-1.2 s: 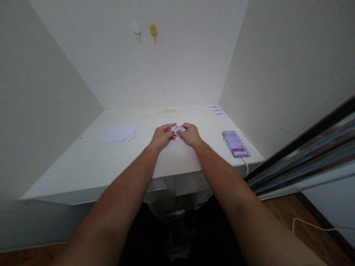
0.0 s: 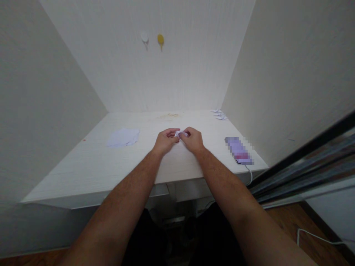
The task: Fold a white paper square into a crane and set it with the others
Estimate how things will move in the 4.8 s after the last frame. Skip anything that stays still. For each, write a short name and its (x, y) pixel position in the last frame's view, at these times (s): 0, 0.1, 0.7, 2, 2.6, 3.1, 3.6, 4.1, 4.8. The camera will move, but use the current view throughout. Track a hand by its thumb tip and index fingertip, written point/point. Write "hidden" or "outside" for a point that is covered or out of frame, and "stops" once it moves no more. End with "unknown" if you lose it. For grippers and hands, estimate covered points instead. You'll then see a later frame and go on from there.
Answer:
left hand: (182, 139)/(180, 130) (182, 139)/(181, 130) (184, 141)/(182, 132) (180, 140)/(180, 131) (180, 132)/(179, 133) (178, 134)/(178, 134) (178, 133)/(178, 133) (174, 131)/(174, 131) (178, 135)/(177, 134)
right hand: (181, 134)/(183, 136) (181, 134)/(183, 136) (183, 135)/(181, 134) (184, 133)/(182, 133) (181, 134)/(180, 134) (182, 134)/(182, 133) (184, 132)/(181, 130) (182, 134)/(182, 127) (177, 136)/(176, 134)

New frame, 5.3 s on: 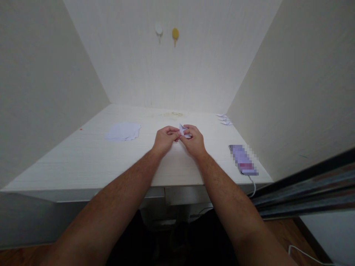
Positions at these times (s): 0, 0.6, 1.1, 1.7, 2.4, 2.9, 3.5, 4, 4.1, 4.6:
white paper crane: (183, 132) (183, 132) (181, 130) (178, 129) (176, 128) (176, 128) (177, 129) (179, 130) stops
left hand: (182, 133)/(179, 132) (181, 132)/(179, 134) (180, 131)/(178, 134) (176, 128)/(174, 131) (174, 128)/(171, 130) (174, 127)/(172, 130) (176, 130)/(172, 131) (178, 131)/(172, 124) (179, 131)/(173, 123) (179, 131)/(177, 125)

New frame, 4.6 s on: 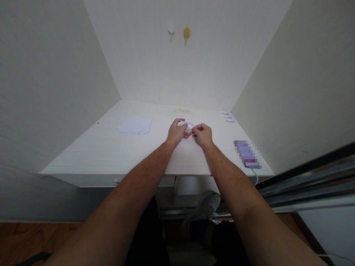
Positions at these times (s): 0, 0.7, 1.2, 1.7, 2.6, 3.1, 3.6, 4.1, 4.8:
left hand: (187, 125)/(185, 120) (188, 126)/(185, 121) (188, 126)/(184, 121) (187, 125)/(184, 120) (185, 122)/(186, 121) (185, 123)/(188, 123) (188, 124)/(187, 127) (187, 124)/(185, 125) (187, 130)/(187, 128)
right hand: (192, 128)/(194, 129) (192, 129)/(194, 129) (192, 129)/(194, 129) (192, 129)/(194, 130) (192, 129)/(193, 129) (190, 132)/(192, 132) (190, 133)/(192, 133) (188, 129)/(191, 127) (187, 132)/(188, 129)

